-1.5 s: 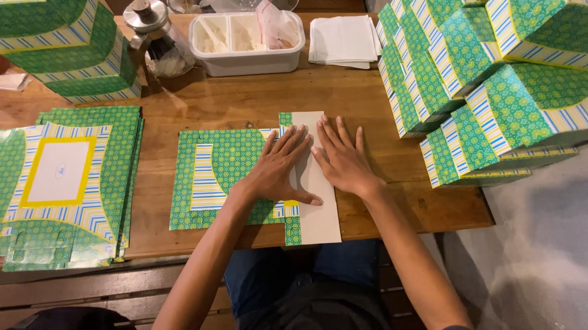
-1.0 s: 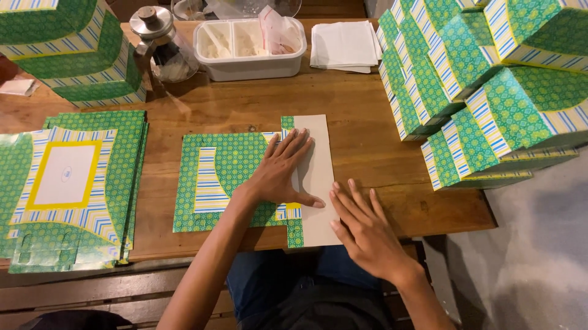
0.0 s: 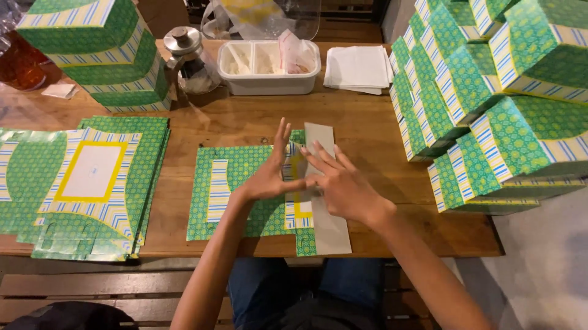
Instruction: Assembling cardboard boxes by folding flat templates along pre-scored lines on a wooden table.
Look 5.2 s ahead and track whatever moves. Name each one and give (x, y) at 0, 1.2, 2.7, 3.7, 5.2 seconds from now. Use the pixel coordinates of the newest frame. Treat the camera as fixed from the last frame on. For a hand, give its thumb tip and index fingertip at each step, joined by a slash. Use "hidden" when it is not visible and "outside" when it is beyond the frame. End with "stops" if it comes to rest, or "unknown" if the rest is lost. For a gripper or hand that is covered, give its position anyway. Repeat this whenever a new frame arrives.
green patterned cardboard box template: (274, 192) (284, 165) (297, 168) stops
left hand: (313, 189)/(283, 115) (322, 188)/(256, 132) (318, 207)/(321, 179) (323, 240)/(327, 220) (323, 241)/(327, 218)
right hand: (328, 192)/(311, 186) (324, 218)/(323, 213) (328, 241)/(334, 214) (329, 273)/(329, 239) (328, 275)/(331, 239)

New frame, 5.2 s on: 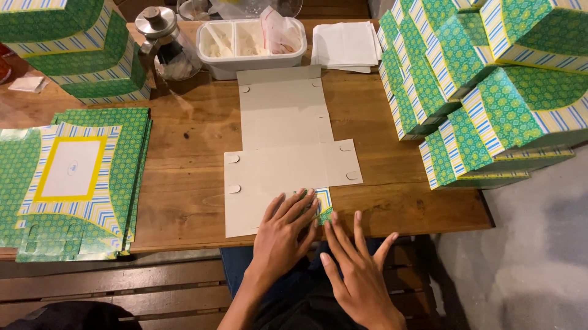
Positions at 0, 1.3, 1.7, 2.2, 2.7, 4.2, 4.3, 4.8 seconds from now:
green patterned cardboard box template: (287, 154) (288, 154) (287, 155) (287, 155) (285, 152) (274, 150) (277, 150) (283, 148)
left hand: (316, 223)/(319, 200) (316, 224)/(319, 198) (316, 222)/(318, 199) (316, 222)/(318, 201) (315, 222)/(316, 198) (285, 236)/(267, 195) (289, 235)/(273, 195) (303, 246)/(281, 202)
right hand: (323, 256)/(324, 220) (311, 220)/(318, 185) (319, 262)/(324, 222) (315, 243)/(319, 205) (307, 208)/(311, 175) (292, 212)/(295, 176) (293, 215)/(295, 176) (277, 229)/(273, 197)

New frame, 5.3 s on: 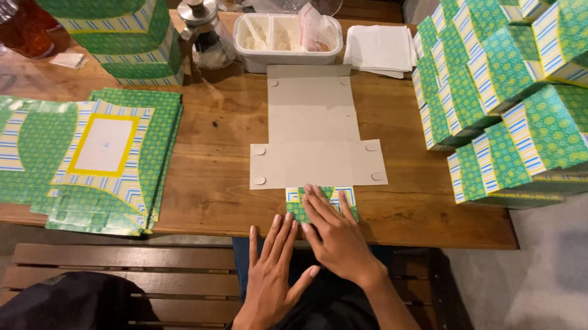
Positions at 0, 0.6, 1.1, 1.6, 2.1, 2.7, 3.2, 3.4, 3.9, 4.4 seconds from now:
left hand: (316, 265)/(298, 221) (311, 214)/(296, 179) (322, 247)/(302, 203) (320, 269)/(299, 224) (320, 234)/(300, 192) (318, 242)/(300, 195) (313, 262)/(297, 216) (317, 252)/(297, 208) (319, 210)/(296, 169) (305, 244)/(310, 209)
right hand: (303, 224)/(300, 193) (305, 224)/(301, 198) (307, 218)/(304, 194) (306, 217)/(301, 196) (307, 219)/(303, 196) (307, 218)/(303, 195) (307, 220)/(301, 195) (307, 222)/(301, 196) (309, 223)/(302, 196) (337, 222)/(325, 177)

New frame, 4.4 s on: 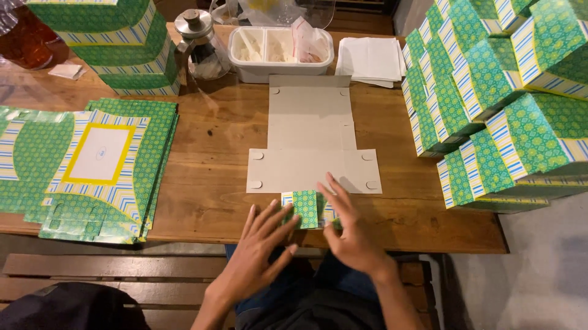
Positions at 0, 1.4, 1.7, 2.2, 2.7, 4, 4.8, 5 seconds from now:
left hand: (297, 248)/(301, 213) (269, 216)/(246, 197) (272, 202)/(250, 198) (274, 195)/(251, 188) (333, 215)/(303, 172) (344, 225)/(331, 196) (347, 227)/(343, 190) (344, 230)/(343, 192)
right hand: (329, 227)/(317, 182) (375, 209)/(377, 203) (371, 197)/(376, 200) (364, 193)/(390, 213) (369, 198)/(384, 203) (342, 217)/(345, 182) (341, 228)/(345, 198) (334, 215)/(344, 189)

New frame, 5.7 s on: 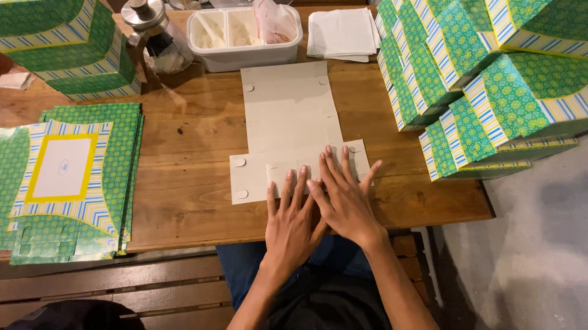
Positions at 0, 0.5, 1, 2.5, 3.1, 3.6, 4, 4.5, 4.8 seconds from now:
left hand: (329, 216)/(320, 180) (330, 213)/(321, 177) (329, 213)/(322, 179) (325, 213)/(320, 180) (320, 217)/(302, 172) (302, 224)/(280, 179) (292, 230)/(281, 194) (315, 212)/(283, 167) (317, 186)/(285, 139)
right hand: (307, 181)/(319, 154) (323, 219)/(325, 185) (310, 186)/(318, 160) (313, 188)/(317, 165) (299, 201)/(308, 169) (290, 208)/(283, 185) (295, 206)/(281, 180) (293, 213)/(282, 185) (295, 210)/(284, 187)

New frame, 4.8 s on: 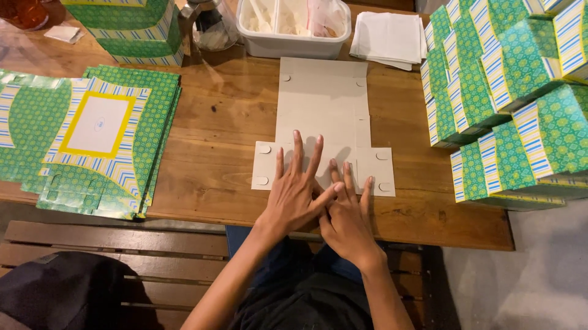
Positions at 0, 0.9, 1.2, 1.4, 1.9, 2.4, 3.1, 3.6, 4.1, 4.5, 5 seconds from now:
green patterned cardboard box template: (322, 133) (324, 133) (325, 134) (324, 134) (324, 133) (322, 133) (322, 136) (320, 140) (323, 138) (327, 156) (329, 155)
left hand: (345, 187)/(321, 135) (316, 235)/(295, 189) (303, 210)/(289, 184) (295, 184)/(276, 152) (298, 154)/(285, 136) (296, 175)/(284, 136) (291, 154)/(283, 142) (314, 196)/(292, 153) (281, 197)/(284, 176) (275, 217)/(293, 221) (289, 215)/(312, 198)
right hand: (317, 207)/(309, 182) (315, 203)/(309, 173) (315, 201)/(308, 174) (316, 201)/(307, 174) (315, 200)/(307, 174) (314, 199)/(307, 173) (314, 203)/(311, 175) (365, 184)/(368, 166) (397, 186)/(400, 173) (404, 197)/(389, 189) (404, 191)/(387, 162)

